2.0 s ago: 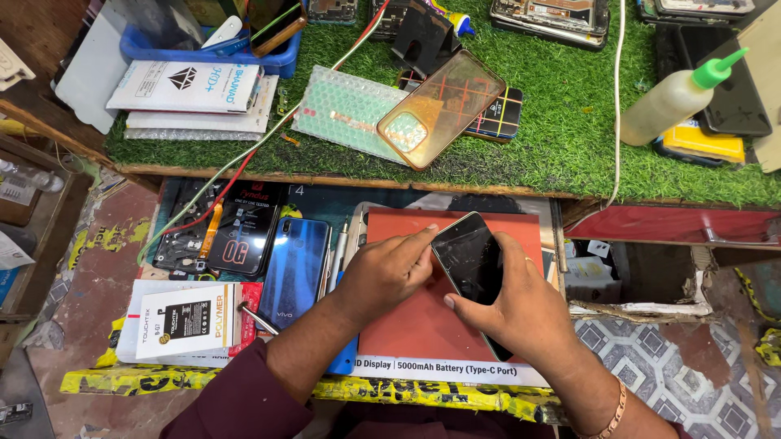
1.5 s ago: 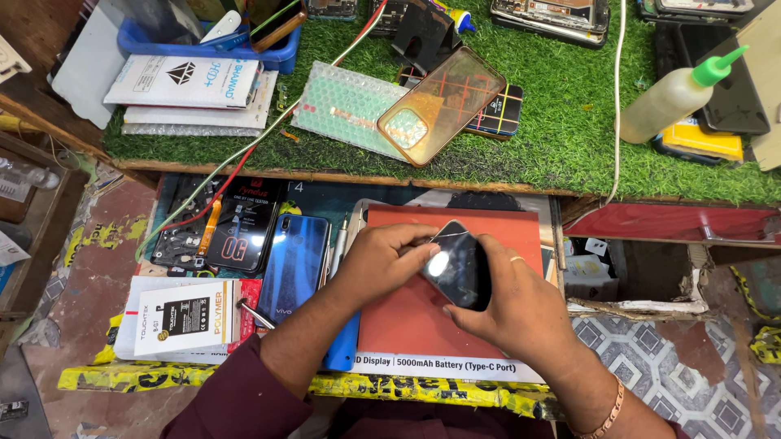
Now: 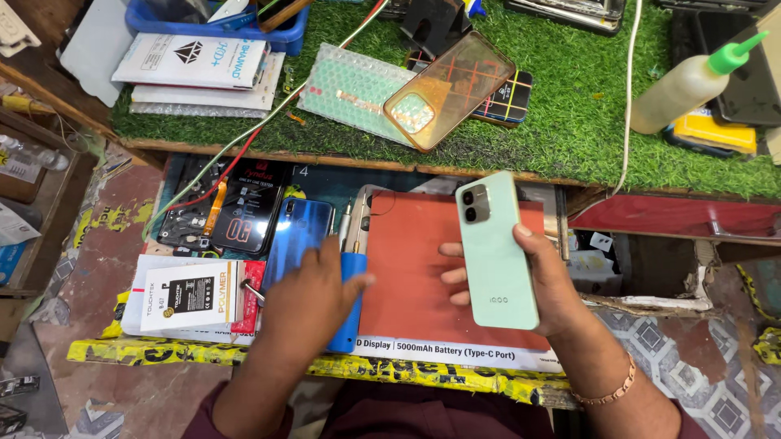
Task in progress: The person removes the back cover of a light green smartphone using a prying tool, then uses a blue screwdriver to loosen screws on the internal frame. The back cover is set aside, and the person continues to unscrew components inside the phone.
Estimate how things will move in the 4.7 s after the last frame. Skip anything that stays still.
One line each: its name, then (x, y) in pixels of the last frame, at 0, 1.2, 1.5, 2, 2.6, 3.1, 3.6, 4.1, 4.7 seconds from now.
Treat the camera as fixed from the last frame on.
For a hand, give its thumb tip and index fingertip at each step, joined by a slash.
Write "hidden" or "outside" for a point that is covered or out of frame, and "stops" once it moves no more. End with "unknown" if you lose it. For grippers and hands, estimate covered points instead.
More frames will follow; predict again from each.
light green smartphone: (495, 252) (486, 259) (469, 266) (442, 271) (434, 272) stops
blue screwdriver: (349, 293) (303, 285) (296, 278) stops
transparent brownish phone case: (449, 91) (449, 91) (449, 91) (449, 91) (450, 83) (579, 30) (561, 59) hidden hidden
green bubble wrap packet: (362, 94) (362, 94) (362, 94) (362, 94) (362, 94) (362, 94) (392, 38) (509, 63) (544, 63)
left hand: (369, 283)/(332, 246) (303, 236)/(303, 213) (452, 255)/(448, 237) (438, 247)/(448, 242) (428, 243)/(441, 239) stops
right hand: (521, 222)/(460, 230) (505, 231)/(456, 242) (492, 237)/(460, 245) (485, 239)/(475, 248) (398, 151)/(398, 86) (513, 75)/(500, 43) (476, 58)/(458, 35) (569, 77)/(558, 57) (433, 101)/(423, 66)

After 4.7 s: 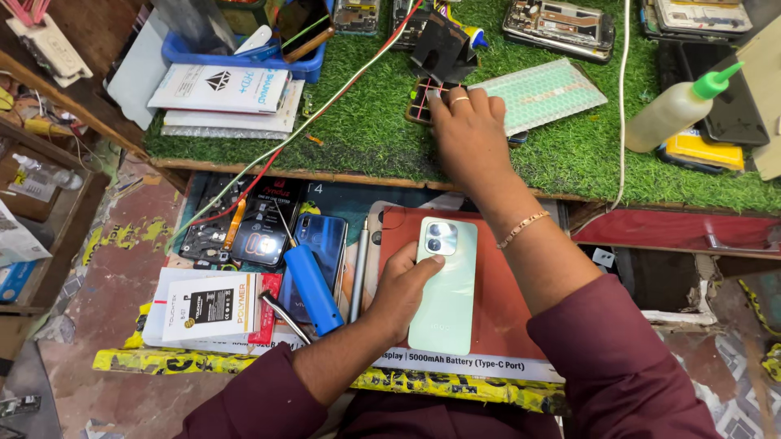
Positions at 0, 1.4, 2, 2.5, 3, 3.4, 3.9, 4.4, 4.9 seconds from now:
light green smartphone: (444, 287) (453, 286) (434, 321) (451, 260) (454, 300) (456, 316) (458, 318) stops
thin metal prying tool: hidden (460, 249) hidden hidden (502, 244) (488, 256) (489, 259) (491, 268) (498, 275)
left hand: (440, 257)/(451, 256) (432, 257)/(463, 247) (433, 246)/(486, 294) (389, 254)/(441, 228) (428, 250)/(479, 234) (436, 264)/(489, 251) (441, 271)/(496, 254) (442, 280)/(495, 264) (450, 286)/(495, 269)
right hand: (442, 125)/(433, 95) (480, 268)/(468, 252) (476, 284)/(472, 280) (493, 265)/(486, 270) (509, 262)/(511, 244) (504, 267)/(508, 252) (505, 272)/(507, 257) (511, 276)/(510, 265) (514, 278)/(514, 272)

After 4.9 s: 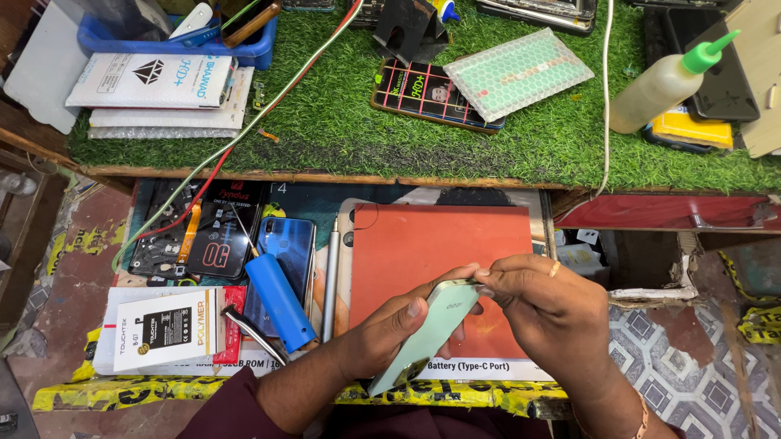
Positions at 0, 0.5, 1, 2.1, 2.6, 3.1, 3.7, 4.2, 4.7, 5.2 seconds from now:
light green smartphone: (426, 334) (429, 337) (424, 331) (430, 345) (433, 345) (426, 338) (428, 341) (444, 340) (429, 341) (439, 344)
thin metal prying tool: (470, 280) (473, 286) (468, 277) (474, 309) (476, 309) (464, 290) (464, 306) (471, 320) (465, 305) (467, 293)
left hand: (417, 299)/(469, 271) (425, 304)/(470, 272) (414, 292)/(461, 261) (428, 330)/(479, 307) (430, 330)/(480, 311) (422, 309)/(470, 282) (432, 326)/(473, 284) (435, 339)/(482, 311) (431, 322)/(475, 288) (442, 333)/(488, 307)
right hand: (487, 283)/(487, 278) (490, 291)/(492, 284) (485, 280)/(482, 275) (498, 314)/(490, 312) (493, 312)/(486, 308) (477, 293)/(476, 285) (483, 308)/(477, 302) (487, 322)/(482, 318) (482, 310)/(481, 303) (500, 322)/(494, 328)

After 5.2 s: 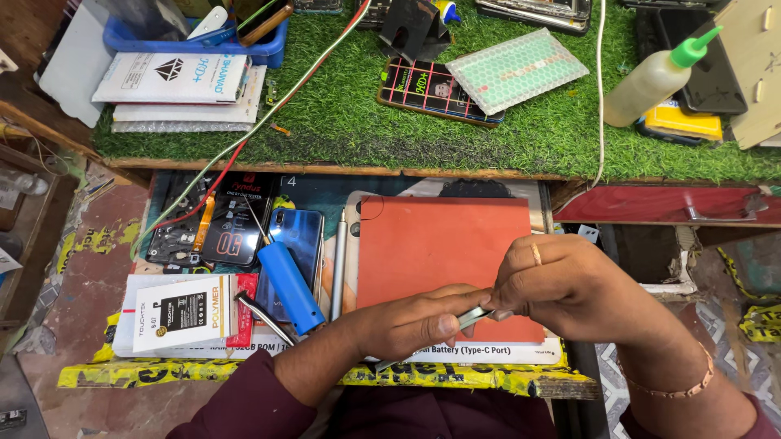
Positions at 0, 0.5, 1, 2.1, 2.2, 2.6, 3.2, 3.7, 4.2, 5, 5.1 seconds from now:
light green smartphone: (449, 329) (438, 333) (464, 302) (446, 292) (445, 292) (447, 293) (441, 266) (445, 269) (450, 271) (446, 302) (450, 301)
thin metal prying tool: (477, 279) (479, 269) (480, 258) (453, 251) (452, 255) (459, 251) (440, 240) (437, 244) (445, 246) (443, 276) (447, 278)
left hand: (453, 317)/(496, 295) (451, 308)/(492, 301) (461, 298)/(461, 258) (439, 274)/(432, 255) (438, 273)/(431, 256) (438, 275)/(430, 260) (466, 291)/(413, 241) (486, 281)/(428, 240) (490, 295)/(434, 247) (486, 308)/(434, 271) (490, 311)/(437, 274)
right hand: (510, 306)/(504, 312) (501, 302)/(501, 309) (485, 274)/(480, 258) (471, 257)/(460, 250) (472, 258)/(458, 253) (473, 261)/(468, 249) (462, 249)/(449, 239) (459, 253)/(448, 241) (476, 263)/(459, 248) (468, 287)/(452, 274) (467, 288)/(456, 275)

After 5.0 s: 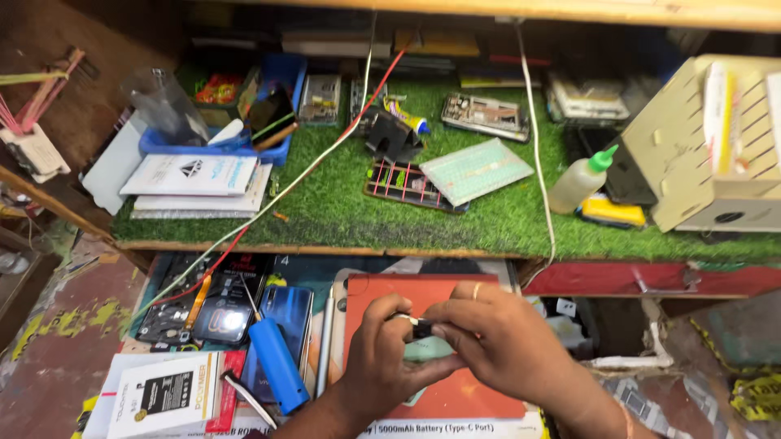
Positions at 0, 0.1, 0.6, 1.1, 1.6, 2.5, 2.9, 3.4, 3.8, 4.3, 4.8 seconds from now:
light green smartphone: (426, 351) (430, 350) (437, 326) (420, 320) (411, 316) (420, 308) (422, 320) (430, 294) (432, 306) (433, 312) (430, 316)
thin metal prying tool: (422, 326) (426, 328) (434, 304) (452, 294) hidden hidden hidden hidden hidden hidden hidden
left hand: (463, 357)/(414, 321) (467, 359)/(417, 323) (466, 327)/(429, 303) (442, 338)/(410, 302) (412, 317)/(407, 306) (425, 352)/(411, 338) (415, 390)/(411, 370) (406, 316)/(419, 301) (420, 341)/(418, 318) (408, 339)/(412, 329) (420, 361)/(412, 338)
right hand: (445, 336)/(430, 323) (444, 337)/(434, 324) (458, 318)/(444, 313) (467, 308)/(460, 295) (443, 312)/(437, 306) (455, 300)/(451, 290) (460, 301)/(455, 292) (465, 291)/(466, 284) (473, 309)/(473, 299) (462, 326)/(465, 313) (466, 327)/(466, 326)

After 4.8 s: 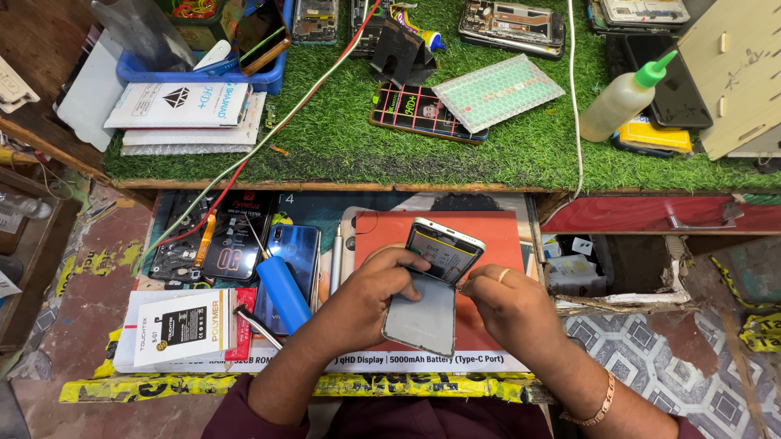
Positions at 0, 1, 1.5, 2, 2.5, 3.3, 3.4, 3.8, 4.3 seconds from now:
light green smartphone: (431, 280) (436, 267) (441, 267) (440, 280) (438, 285) (432, 295) (431, 295) (431, 294) (429, 283)
left hand: (420, 325)/(412, 302) (402, 303)/(419, 280) (412, 271)/(421, 242) (382, 282)/(417, 251) (381, 255)/(439, 236) (380, 258)/(429, 240) (380, 258)/(428, 241) (379, 254)/(428, 238) (381, 259)/(425, 231)
right hand: (469, 290)/(469, 289) (469, 293)/(473, 286) (489, 258)/(509, 232) (453, 284)/(464, 243) (436, 278)/(452, 271) (432, 277)/(454, 285) (432, 279)/(454, 287) (435, 277)/(447, 279) (429, 287)/(438, 241)

